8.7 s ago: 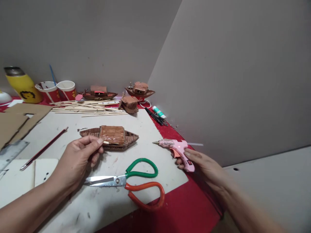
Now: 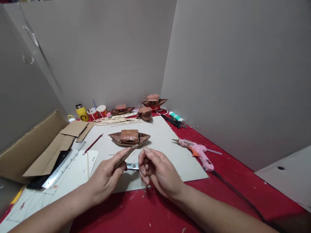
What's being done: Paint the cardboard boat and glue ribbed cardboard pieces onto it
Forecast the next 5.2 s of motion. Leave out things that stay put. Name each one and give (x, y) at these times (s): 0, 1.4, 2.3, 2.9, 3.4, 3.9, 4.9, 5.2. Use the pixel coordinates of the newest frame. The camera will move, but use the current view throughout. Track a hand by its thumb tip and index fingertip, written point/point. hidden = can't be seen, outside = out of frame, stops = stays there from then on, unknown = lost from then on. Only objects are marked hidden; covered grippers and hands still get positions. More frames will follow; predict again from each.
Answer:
corrugated cardboard strip: (124, 157) (130, 161) (129, 166) (129, 170) (128, 171) (130, 170) (129, 179) (130, 176)
left hand: (123, 165)/(132, 150) (124, 170)/(131, 152) (130, 173)/(139, 164) (130, 175)/(140, 167) (132, 175)/(140, 182) (131, 174)/(140, 178) (128, 177)/(127, 191) (128, 178)/(129, 188)
right hand: (143, 147)/(139, 163) (137, 161)/(135, 172) (137, 161)/(135, 174) (133, 169)/(138, 189) (135, 169)/(138, 189) (134, 168)/(138, 187) (133, 180)/(137, 195) (131, 176)/(137, 195)

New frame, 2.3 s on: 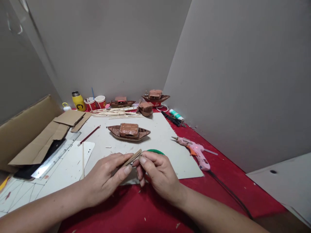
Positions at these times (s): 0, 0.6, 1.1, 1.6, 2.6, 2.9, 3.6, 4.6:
corrugated cardboard strip: (129, 161) (128, 165) (128, 166) (129, 166) (129, 175) (130, 171) (127, 187) (125, 168)
left hand: (129, 168)/(139, 160) (130, 171)/(141, 163) (133, 171)/(140, 179) (131, 169)/(140, 175) (128, 173)/(126, 187) (128, 174)/(128, 184) (131, 172)/(133, 184) (130, 166)/(132, 186)
right hand: (138, 157)/(135, 170) (134, 165)/(137, 186) (136, 164)/(137, 186) (135, 163)/(138, 183) (133, 177)/(136, 192) (132, 173)/(136, 192) (133, 175)/(141, 195) (129, 167)/(131, 186)

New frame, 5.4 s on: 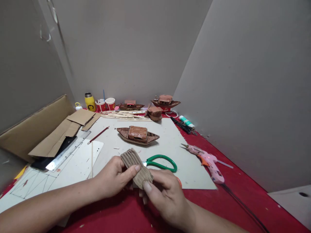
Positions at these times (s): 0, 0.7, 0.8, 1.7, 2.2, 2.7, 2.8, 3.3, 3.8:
corrugated cardboard strip: (131, 162) (115, 135) (112, 133) (113, 131) (85, 145) (123, 164) (126, 158) (126, 156) (129, 165)
thin brown cardboard liner: (143, 177) (137, 170) (136, 169) (126, 164) outside hidden hidden hidden hidden
left hand: (142, 167)/(138, 185) (118, 133)/(119, 145) (113, 128)/(114, 139) (104, 125)/(105, 128) (72, 142)/(73, 145) (117, 160)/(120, 165) (124, 157)/(129, 158) (128, 143)/(136, 160) (132, 154)/(135, 168)
right hand: (142, 182)/(141, 197) (139, 175)/(140, 197) (139, 179)/(141, 202) (134, 177)/(126, 168) outside (135, 173)/(132, 172) (134, 166)/(131, 176) (147, 153)/(146, 156) (143, 153)/(141, 158)

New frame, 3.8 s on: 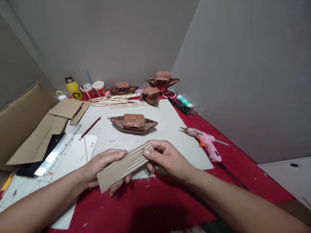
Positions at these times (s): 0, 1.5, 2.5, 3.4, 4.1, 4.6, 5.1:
corrugated cardboard strip: (125, 166) (140, 168) (132, 161) (130, 162) (134, 155) (136, 160) (136, 167)
left hand: (127, 153)/(133, 167) (135, 170)/(135, 169) (133, 173)/(130, 177) (127, 168)/(129, 179) (119, 166)/(121, 178) (127, 173)/(135, 158) (129, 166)/(131, 168)
right hand: (140, 152)/(139, 155) (145, 175)/(135, 176) (146, 169)/(137, 169) (144, 173)/(134, 168) (150, 160)/(141, 166) (149, 162)/(140, 168) (144, 175)/(132, 170)

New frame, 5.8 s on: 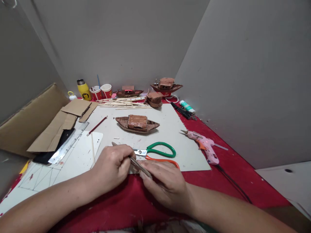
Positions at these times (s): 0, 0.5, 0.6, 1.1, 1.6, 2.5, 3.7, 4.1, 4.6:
corrugated cardboard strip: (135, 163) (137, 151) (137, 152) (135, 152) (142, 143) (137, 161) (143, 153) (132, 152) (126, 148)
left hand: (125, 158)/(134, 163) (134, 157)/(132, 160) (133, 155)/(133, 160) (128, 152)/(127, 160) (112, 135)/(112, 142) (135, 147)/(145, 170) (141, 153)/(151, 163) (130, 140)/(143, 152) (123, 138)/(137, 143)
right hand: (144, 172)/(134, 165) (150, 161)/(143, 157) (149, 163)/(142, 158) (149, 159)/(140, 161) (157, 150)/(148, 154) (148, 150)/(145, 153) (141, 155)/(145, 151) (147, 152)/(150, 139) (135, 179)/(131, 176)

